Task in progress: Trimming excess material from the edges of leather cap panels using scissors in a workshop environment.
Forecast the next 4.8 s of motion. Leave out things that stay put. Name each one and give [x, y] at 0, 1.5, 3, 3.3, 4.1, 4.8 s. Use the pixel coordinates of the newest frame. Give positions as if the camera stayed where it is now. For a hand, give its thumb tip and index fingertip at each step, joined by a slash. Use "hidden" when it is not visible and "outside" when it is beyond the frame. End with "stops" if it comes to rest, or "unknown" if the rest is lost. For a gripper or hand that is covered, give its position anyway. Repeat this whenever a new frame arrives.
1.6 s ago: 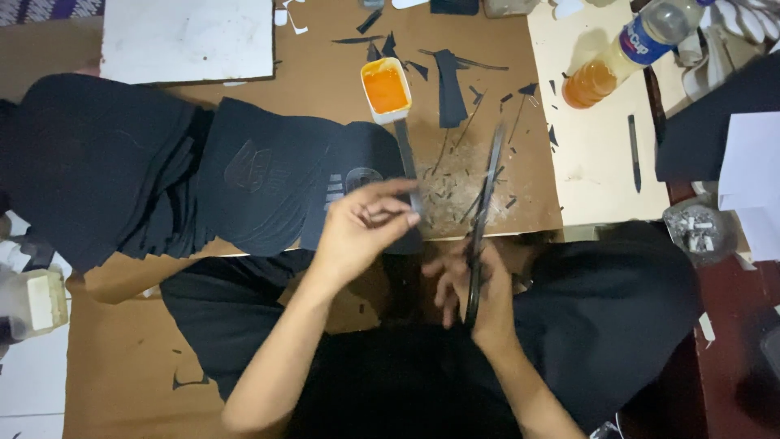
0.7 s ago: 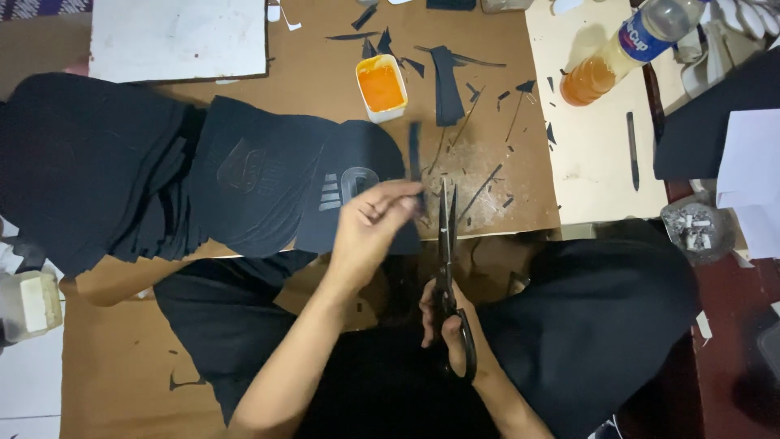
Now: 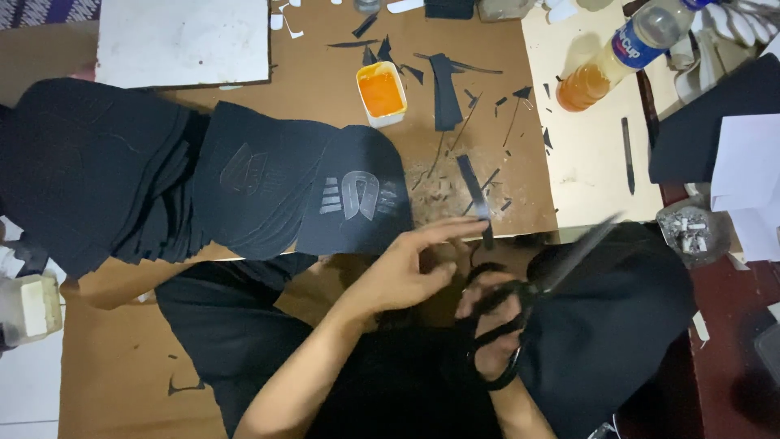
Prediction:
black-handled scissors: [531, 290] [451, 265] [422, 279] stops
thin black leather strip: [475, 201] [397, 158] [402, 164] [402, 159] [405, 169] [405, 180]
left hand: [449, 267]/[490, 229] [405, 213]/[403, 180] [405, 217]/[408, 183] [406, 210]/[405, 177] [407, 219]/[407, 184] [407, 222]/[408, 184]
right hand: [509, 341]/[484, 283] [439, 292]/[422, 280] [401, 312]/[408, 313] [406, 314]/[413, 319] [409, 319]/[413, 322] [414, 328]/[413, 323]

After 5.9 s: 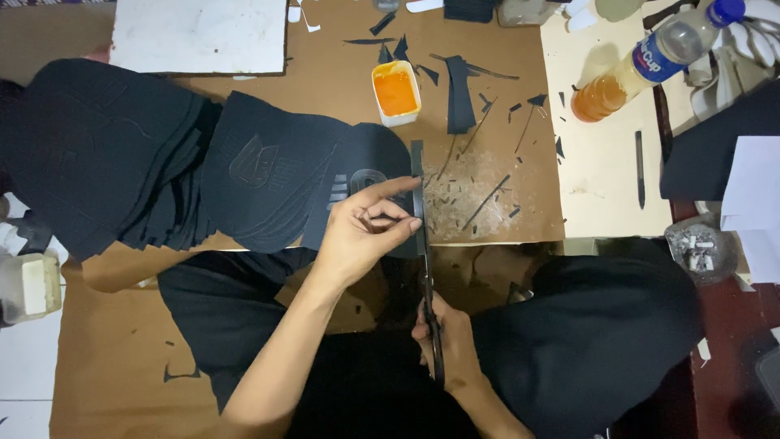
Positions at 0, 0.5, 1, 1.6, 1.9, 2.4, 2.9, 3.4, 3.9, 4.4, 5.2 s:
black-handled scissors: [428, 283] [428, 284] [428, 283] [430, 284] [429, 284] [432, 286] [431, 285] [439, 286] [443, 286] [462, 292] [513, 198]
thin black leather strip: [418, 195] [421, 206] [418, 207] [422, 217] [421, 220] [427, 232] [425, 234] [436, 244] [441, 245] [466, 249] [409, 244]
left hand: [417, 222]/[418, 186] [417, 220]/[419, 183] [418, 221]/[417, 174] [419, 222]/[420, 185] [417, 218]/[416, 174] [421, 222]/[424, 187] [420, 214]/[421, 185] [431, 226]/[434, 196] [438, 226]/[440, 191] [467, 232]/[471, 200] [419, 221]/[418, 214]
right hand: [411, 327]/[417, 328] [406, 318]/[416, 323] [412, 332]/[414, 323] [415, 332]/[420, 327] [402, 321]/[419, 329] [417, 330]/[421, 324] [414, 332]/[418, 330] [424, 327]/[426, 323] [429, 326]/[429, 326] [447, 308]/[448, 319] [501, 216]/[527, 216]

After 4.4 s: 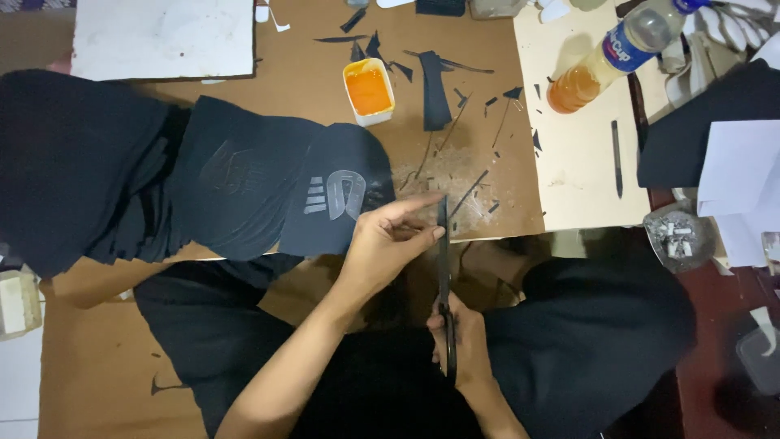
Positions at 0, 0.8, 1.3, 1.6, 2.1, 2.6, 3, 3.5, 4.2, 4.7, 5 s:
black-handled scissors: [445, 290] [493, 192] [487, 188] [484, 181] [484, 181] [484, 181] [484, 181] [484, 181] [484, 181] [486, 186] [501, 198]
thin black leather strip: [441, 249] [386, 245] [378, 286] [371, 253] [376, 212] [376, 211] [379, 212] [386, 216] [389, 215] [398, 222] [399, 223]
left hand: [440, 232]/[444, 198] [394, 221]/[393, 214] [369, 270]/[369, 268] [362, 237]/[364, 238] [354, 234]/[358, 214] [354, 236]/[357, 215] [356, 238]/[365, 210] [357, 241]/[363, 211] [358, 239]/[378, 212] [336, 211]/[292, 177] [341, 201]/[318, 184]
right hand: [427, 308]/[429, 319] [480, 212]/[506, 211] [442, 221]/[463, 207] [378, 249]/[378, 235] [380, 215]/[383, 209] [381, 214]/[384, 209] [380, 213]/[382, 209] [390, 219]/[390, 216] [394, 218]/[395, 212] [483, 219]/[513, 202] [496, 216]/[505, 212]

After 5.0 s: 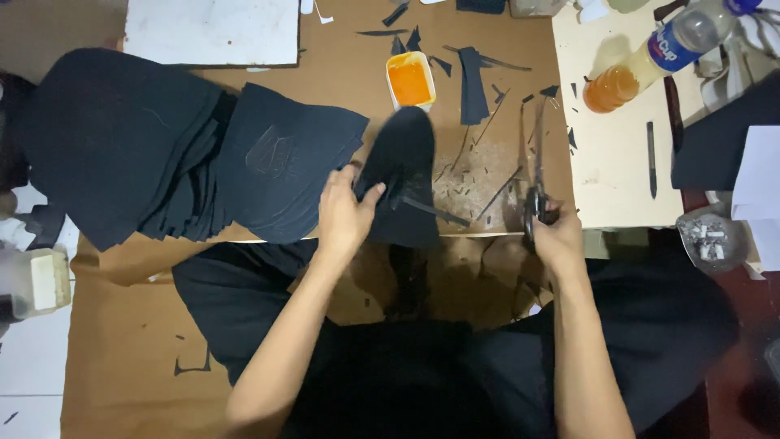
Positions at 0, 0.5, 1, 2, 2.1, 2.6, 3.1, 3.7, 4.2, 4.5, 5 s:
black-handled scissors: [535, 193] [462, 282] [454, 268] [447, 258] [447, 259] [527, 185] [518, 170] stops
thin black leather strip: [436, 212] [438, 205] [441, 203] [441, 203] [441, 203] [461, 205] [464, 205] [446, 191] [425, 216] [415, 220] [427, 195]
left hand: [382, 188]/[360, 171] [378, 206]/[386, 187] [409, 225]/[412, 200] [408, 225]/[412, 200] [408, 225]/[411, 200] [416, 238]/[433, 206] [431, 235]/[424, 200] [409, 227]/[406, 202] [420, 216]/[418, 218] [410, 216]/[410, 215] [405, 194]/[404, 195]
right hand: [530, 211]/[538, 207] [452, 304]/[470, 326] [441, 275]/[455, 302] [434, 278]/[451, 298] [431, 271]/[448, 295] [524, 207]/[555, 197] [488, 196]/[491, 189] [447, 201]/[455, 182] [435, 212]/[436, 205] [424, 221]/[422, 217] [447, 194]/[447, 193]

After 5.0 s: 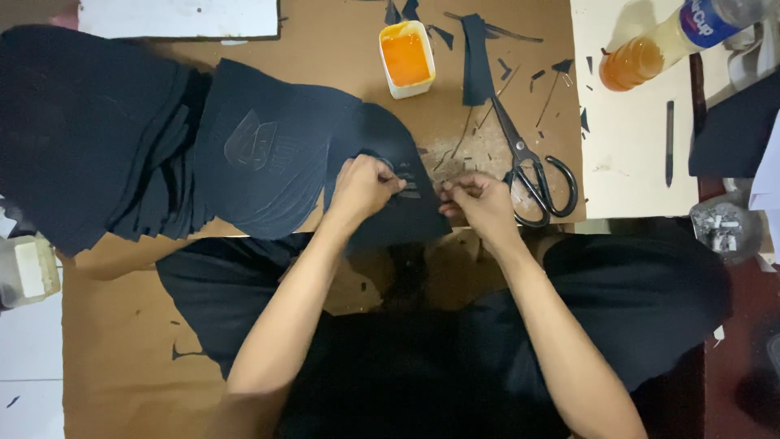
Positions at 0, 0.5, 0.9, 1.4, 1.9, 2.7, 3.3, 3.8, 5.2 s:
black-handled scissors: [525, 161] [525, 161] [525, 161] [525, 161] [525, 161] [525, 161] [525, 161] [520, 169] [395, 263]
thin black leather strip: [423, 187] [423, 186] [421, 186] [410, 183] [408, 184] [401, 184] [400, 185] [400, 186] [393, 185]
left hand: [400, 185]/[398, 186] [400, 182]/[395, 185] [398, 184]/[395, 187] [396, 185]/[394, 188] [398, 184]/[394, 186] [390, 178]/[377, 180] stops
right hand: [445, 187]/[445, 185] [444, 186]/[445, 187] [442, 187]/[443, 186] [424, 184]/[430, 184] [415, 185]/[429, 182] [411, 187]/[428, 184] [449, 161]/[465, 175] [520, 203]/[549, 180] [384, 270]/[380, 301]

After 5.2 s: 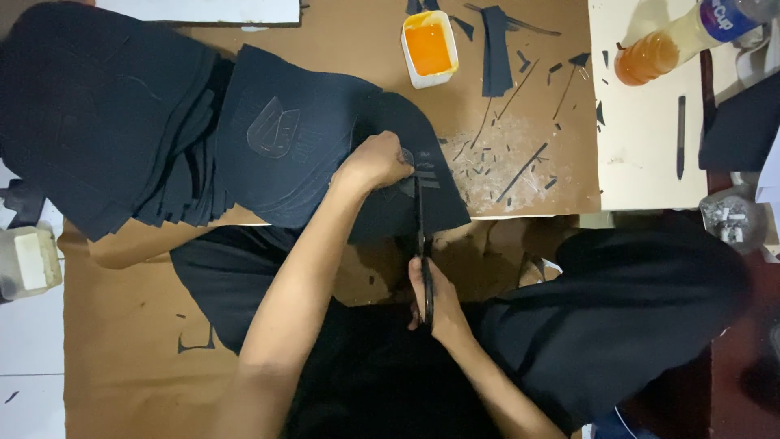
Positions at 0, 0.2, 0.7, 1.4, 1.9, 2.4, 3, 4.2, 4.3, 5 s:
black-handled scissors: [422, 249] [421, 246] [419, 246] [541, 169] [541, 161] stops
thin black leather strip: [416, 173] [415, 174] [414, 175] [374, 132] hidden hidden [431, 191] [431, 166] stops
left hand: [409, 172]/[397, 171] [406, 170]/[398, 172] [409, 173]/[398, 170] [373, 140]/[384, 125] [396, 212]/[407, 196] [393, 202]/[395, 188] [435, 191]/[434, 186] [399, 196]/[410, 181] [399, 198]/[410, 182] [404, 195]/[422, 165]
right hand: [411, 256]/[403, 288] [409, 253]/[405, 284] [402, 253]/[400, 287] [531, 193]/[564, 182] [456, 197]/[440, 172] [462, 208]/[441, 168] [426, 212]/[433, 192] [437, 165]/[446, 156] stops

